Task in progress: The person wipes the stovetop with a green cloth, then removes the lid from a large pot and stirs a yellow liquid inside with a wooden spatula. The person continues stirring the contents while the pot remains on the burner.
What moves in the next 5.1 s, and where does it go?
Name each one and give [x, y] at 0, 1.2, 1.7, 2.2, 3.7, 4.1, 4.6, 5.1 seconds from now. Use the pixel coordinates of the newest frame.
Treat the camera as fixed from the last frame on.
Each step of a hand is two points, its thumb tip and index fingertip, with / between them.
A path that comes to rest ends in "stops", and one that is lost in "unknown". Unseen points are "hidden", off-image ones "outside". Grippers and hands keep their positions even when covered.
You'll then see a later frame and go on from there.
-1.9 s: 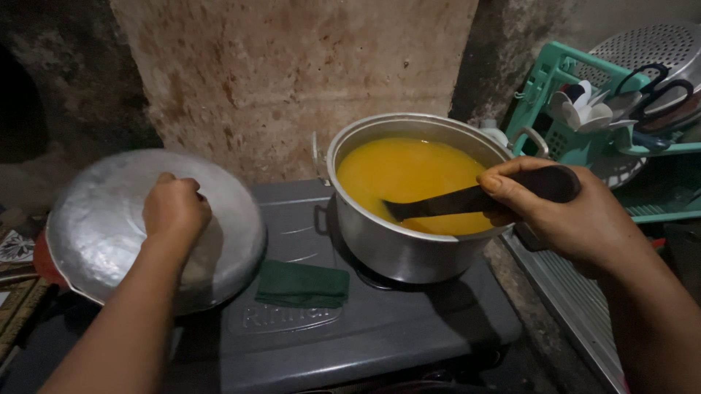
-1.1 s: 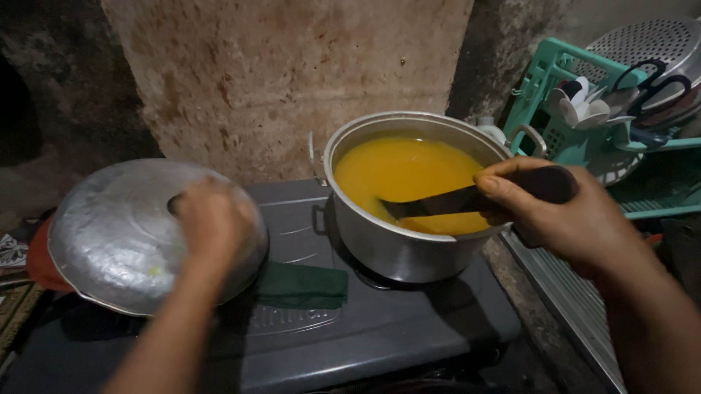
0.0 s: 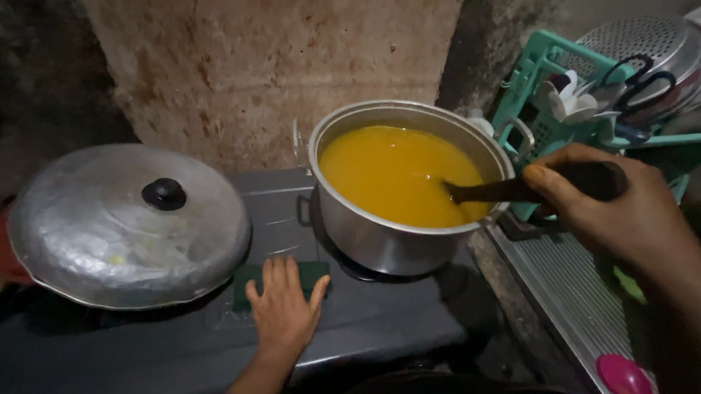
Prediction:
dark wooden spatula: [521, 189] [485, 170] [527, 170] [481, 193] [530, 185] [475, 183] [461, 169] [530, 172]
left hand: [324, 281]/[289, 259] [307, 293]/[281, 257] [306, 289]/[281, 254] [306, 294]/[280, 260] stops
right hand: [530, 180]/[532, 182] [492, 164]/[488, 156] [546, 168]/[545, 167] [498, 175]/[495, 182] [549, 167]/[548, 169] [486, 166]/[490, 175] [469, 165]/[472, 163] [543, 163]/[541, 163]

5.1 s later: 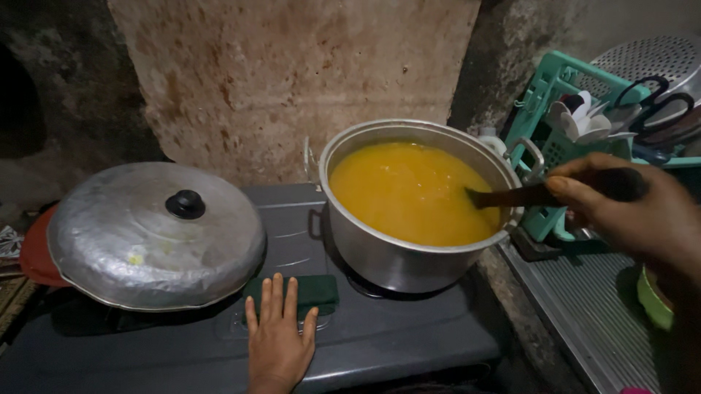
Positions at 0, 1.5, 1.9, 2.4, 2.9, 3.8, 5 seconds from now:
dark wooden spatula: [543, 195] [481, 187] [539, 196] [512, 212] [450, 199] [533, 203] [469, 187]
right hand: [556, 186]/[554, 186] [493, 184]/[495, 180] [552, 189]/[550, 189] [529, 205]/[530, 203] [464, 195]/[462, 189] [546, 199]/[548, 195] [479, 185]/[479, 176]

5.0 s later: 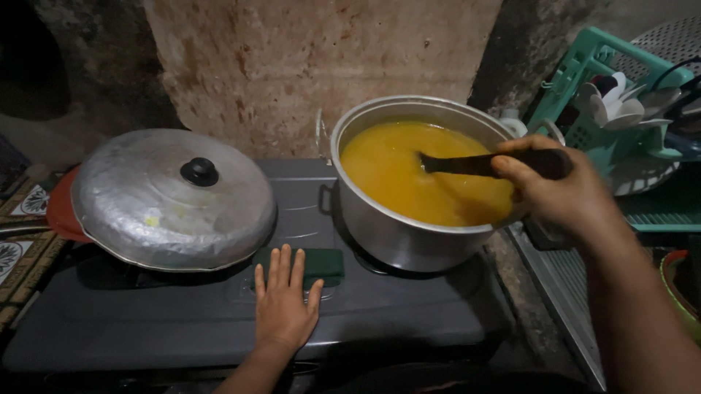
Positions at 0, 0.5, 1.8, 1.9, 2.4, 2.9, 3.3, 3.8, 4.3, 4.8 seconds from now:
dark wooden spatula: [487, 165] [554, 180] [471, 168] [481, 165] [566, 174] [555, 189] [479, 191] [467, 166] [545, 171] [577, 187]
right hand: [498, 163]/[498, 154] [565, 179]/[566, 171] [484, 165]/[483, 157] [495, 165]/[496, 157] [577, 168]/[580, 162] [579, 168]/[576, 170] [489, 182]/[493, 179] [477, 160]/[479, 154] [559, 167]/[563, 160] [589, 167]/[599, 166]

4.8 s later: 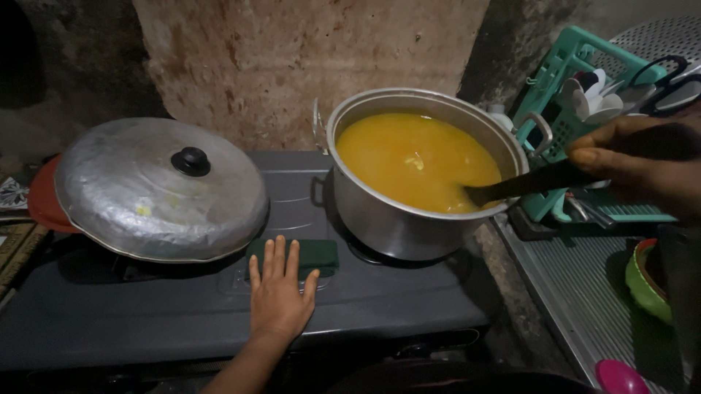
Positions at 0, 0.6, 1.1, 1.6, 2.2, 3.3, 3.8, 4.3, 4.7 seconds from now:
dark wooden spatula: [563, 174] [465, 180] [493, 166] [539, 170] [496, 186] [546, 173] [500, 187] [455, 184] [457, 159]
right hand: [575, 154]/[583, 154] [483, 171]/[485, 170] [510, 161]/[514, 156] [551, 172]/[552, 163] [513, 183]/[514, 178] [556, 173]/[557, 166] [517, 188]/[512, 180] [465, 182]/[467, 176] [468, 157]/[469, 148]

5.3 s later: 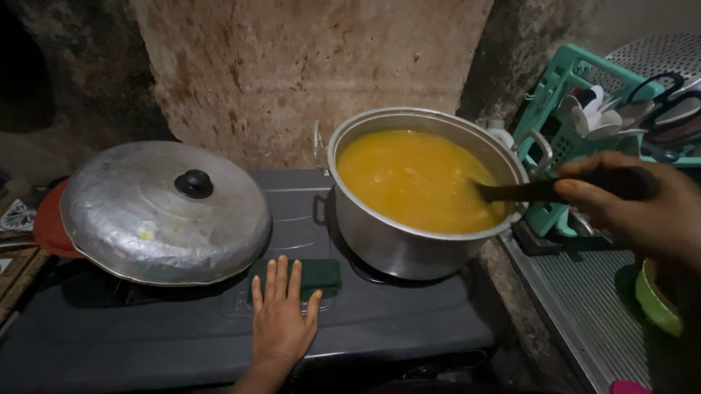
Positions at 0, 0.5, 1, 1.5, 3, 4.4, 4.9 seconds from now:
dark wooden spatula: [552, 189] [513, 208] [466, 203] [498, 180] [445, 182] [472, 209] [493, 189]
right hand: [566, 191]/[566, 183] [526, 207]/[529, 201] [478, 199]/[477, 194] [513, 182]/[513, 172] [452, 180]/[456, 172] [489, 208]/[488, 197] [507, 188]/[509, 179]

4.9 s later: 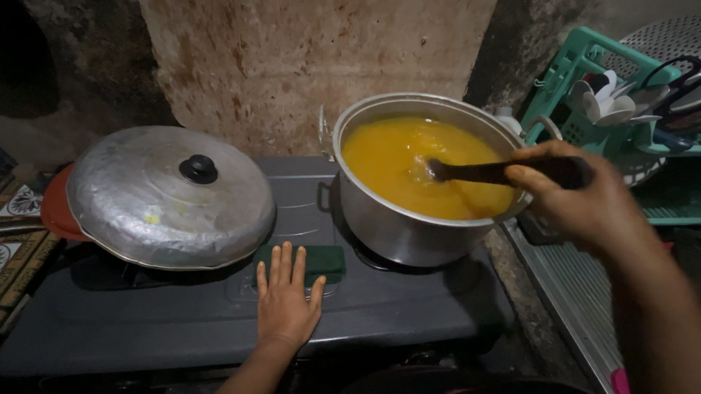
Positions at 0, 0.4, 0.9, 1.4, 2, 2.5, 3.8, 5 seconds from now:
dark wooden spatula: [501, 173] [554, 180] [529, 194] [459, 172] [572, 174] [538, 194] [574, 178] [539, 171]
right hand: [516, 172]/[518, 163] [569, 182]/[569, 174] [548, 192]/[546, 184] [467, 173]/[469, 165] [585, 172]/[585, 166] [562, 180]/[562, 180] [590, 172]/[592, 164] [555, 172]/[556, 163]

